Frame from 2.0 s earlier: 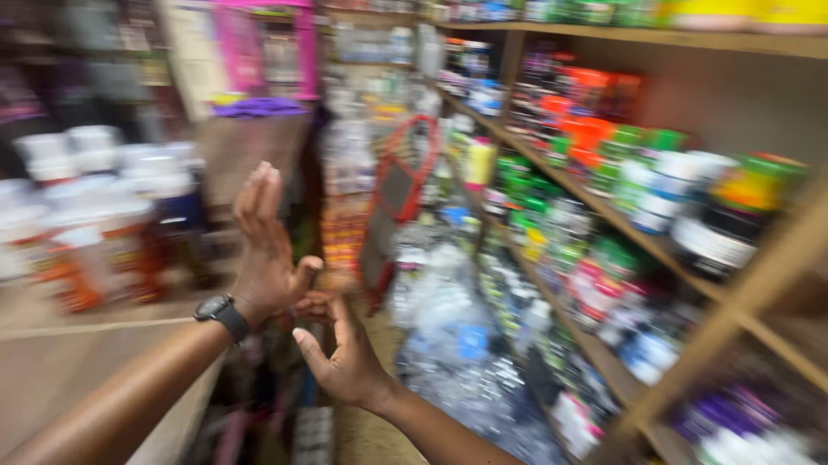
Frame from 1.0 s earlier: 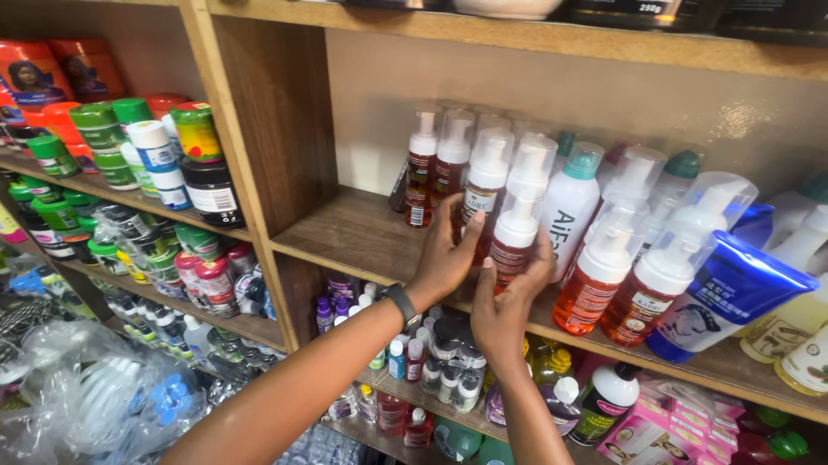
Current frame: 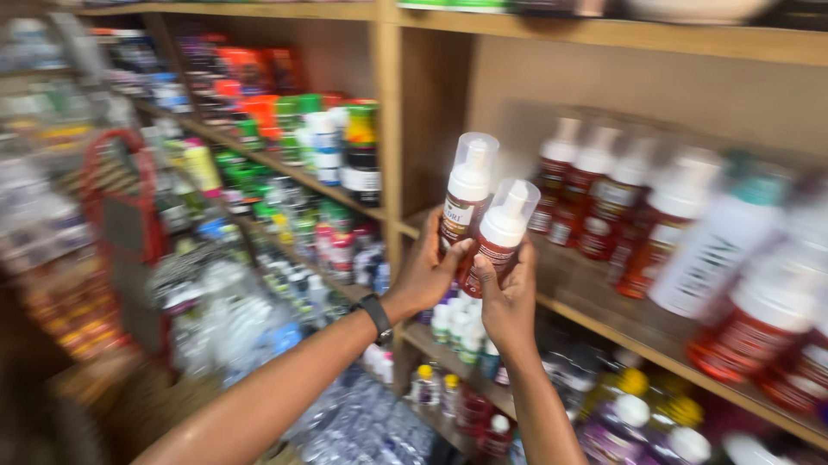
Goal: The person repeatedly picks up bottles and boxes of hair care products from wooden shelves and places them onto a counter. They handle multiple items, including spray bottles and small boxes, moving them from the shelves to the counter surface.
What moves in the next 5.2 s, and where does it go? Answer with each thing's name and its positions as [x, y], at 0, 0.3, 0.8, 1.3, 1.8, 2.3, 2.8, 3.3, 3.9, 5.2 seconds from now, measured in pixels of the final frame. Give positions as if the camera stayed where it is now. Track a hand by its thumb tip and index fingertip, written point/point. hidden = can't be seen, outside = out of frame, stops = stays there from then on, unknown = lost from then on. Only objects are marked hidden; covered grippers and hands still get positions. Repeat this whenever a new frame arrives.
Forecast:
amber foam pump bottle with white and gold label: [463, 196] [257, 215] outside outside outside outside outside hidden hidden hidden
amber foam pump bottle with red label: [498, 239] [306, 247] outside outside outside outside stops
amber foam pump bottle with dark red label: [552, 174] [552, 174] [552, 174] [552, 174] [552, 174] [552, 174] [552, 174] [552, 174] [552, 174] [461, 187]
left hand: [468, 243]/[457, 208] [295, 255]/[272, 219] outside outside outside outside [74, 315]/[41, 307] [418, 258]/[410, 243] [559, 186]/[522, 164] [482, 214]/[459, 167]
right hand: [480, 257]/[510, 226] [310, 263]/[332, 226] outside outside outside outside [124, 369]/[109, 344] [431, 284]/[437, 264] [553, 246]/[585, 219] [577, 149]/[601, 114]

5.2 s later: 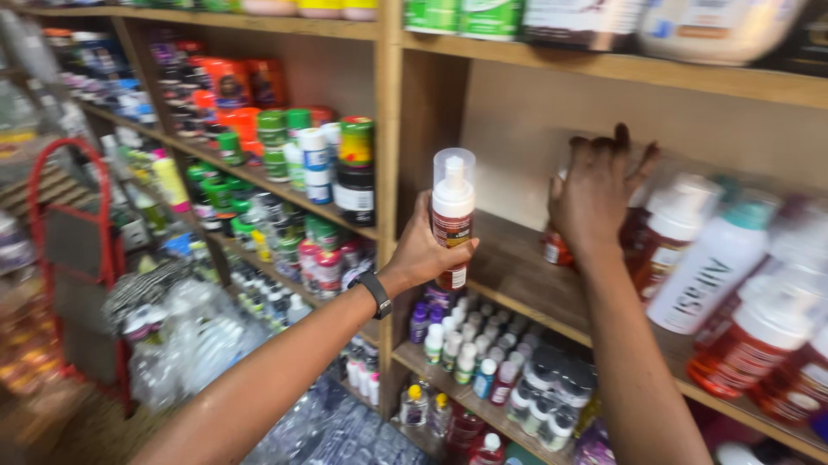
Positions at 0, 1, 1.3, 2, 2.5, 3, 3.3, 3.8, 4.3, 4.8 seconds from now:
amber foam pump bottle with dark red label: [453, 220] [80, 279] outside outside outside outside outside outside outside outside
orange foam pump bottle: [560, 226] [137, 268] [32, 257] outside outside outside outside outside outside outside
left hand: [475, 245]/[449, 199] [155, 286]/[115, 244] [49, 276]/outside outside outside outside outside outside outside outside
right hand: [558, 178]/[580, 146] [147, 219]/[171, 203] [26, 227]/[57, 209] outside outside outside outside outside outside outside

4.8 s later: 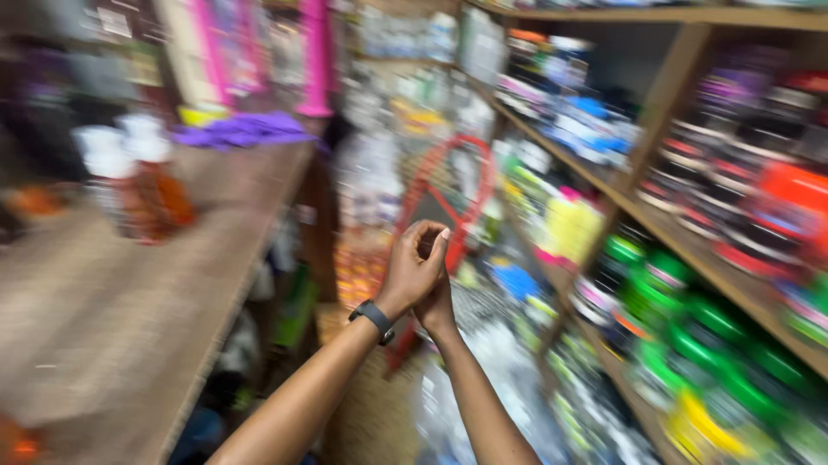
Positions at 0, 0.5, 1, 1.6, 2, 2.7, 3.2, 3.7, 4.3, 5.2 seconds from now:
amber foam pump bottle with white and gold label: hidden hidden hidden hidden hidden hidden hidden outside [127, 196] [149, 181]
amber foam pump bottle with red and gold label: hidden hidden hidden hidden hidden hidden hidden outside [209, 190] [187, 178]
left hand: [446, 237]/[444, 238] outside unknown
right hand: [405, 272]/[416, 249] outside/[756, 452] unknown

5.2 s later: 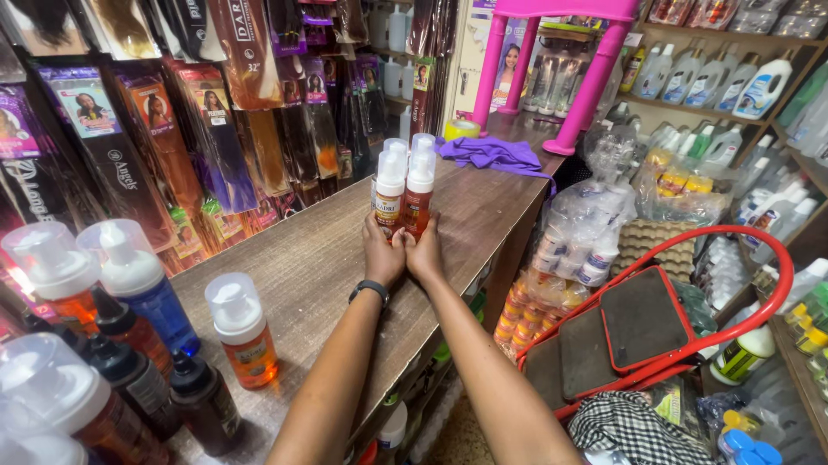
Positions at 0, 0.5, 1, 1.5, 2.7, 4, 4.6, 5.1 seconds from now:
amber foam pump bottle with white and gold label: hidden hidden hidden hidden hidden hidden [437, 340] [382, 224]
amber foam pump bottle with red label: hidden hidden hidden hidden hidden hidden outside [417, 247]
left hand: [399, 230]/[373, 208] [438, 251]/[403, 237] outside unknown
right hand: [404, 230]/[436, 208] [463, 274]/[503, 262] outside unknown

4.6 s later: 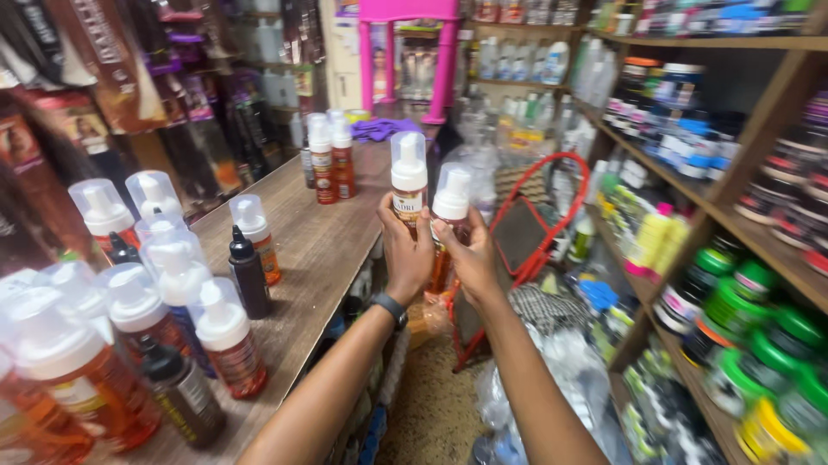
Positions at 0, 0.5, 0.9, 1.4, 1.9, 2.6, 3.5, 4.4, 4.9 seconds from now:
amber foam pump bottle with white and gold label: [409, 191] [340, 181] [317, 182] [317, 180] [322, 170] stops
amber foam pump bottle with red label: [448, 222] [377, 172] [354, 172] [350, 168] stops
left hand: [427, 209]/[396, 192] [353, 194]/[324, 182] [332, 198]/[302, 187] [334, 201]/[298, 186] [411, 160]/[387, 138] [731, 345]/[713, 296] unknown
right hand: [438, 225]/[448, 200] [363, 182]/[367, 169] [336, 183]/[344, 166] [336, 188]/[350, 171] [423, 221]/[436, 208] [743, 370]/[805, 355] unknown

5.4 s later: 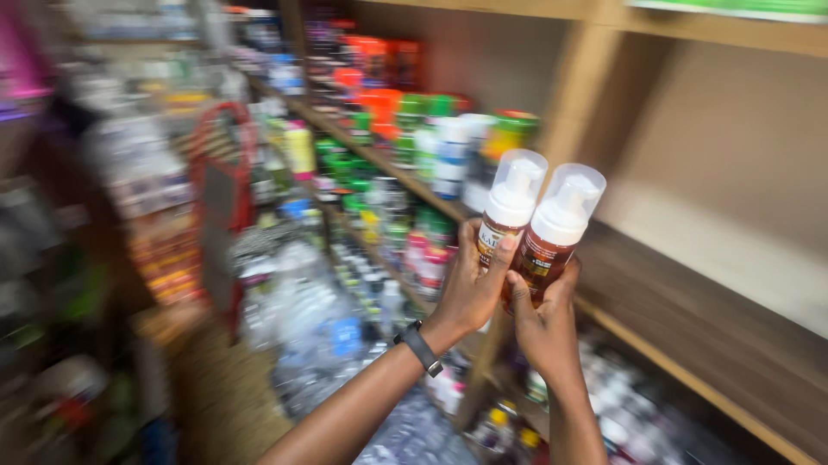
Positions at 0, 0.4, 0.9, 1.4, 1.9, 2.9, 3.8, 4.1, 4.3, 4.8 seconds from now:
amber foam pump bottle with white and gold label: [505, 217] [190, 185] [6, 173] outside outside outside hidden hidden hidden hidden
amber foam pump bottle with dark red label: [550, 239] [239, 198] [53, 176] outside outside outside hidden hidden hidden hidden
left hand: [509, 240]/[495, 226] [233, 211]/[231, 200] [44, 191]/[15, 191] outside outside [41, 168]/outside [476, 266]/[471, 239] [726, 413]/[714, 372] outside outside
right hand: [513, 273]/[552, 242] [266, 250]/[288, 205] [82, 228]/[85, 189] outside outside [134, 217]/[141, 197] [492, 292]/[518, 260] [793, 442]/outside outside outside

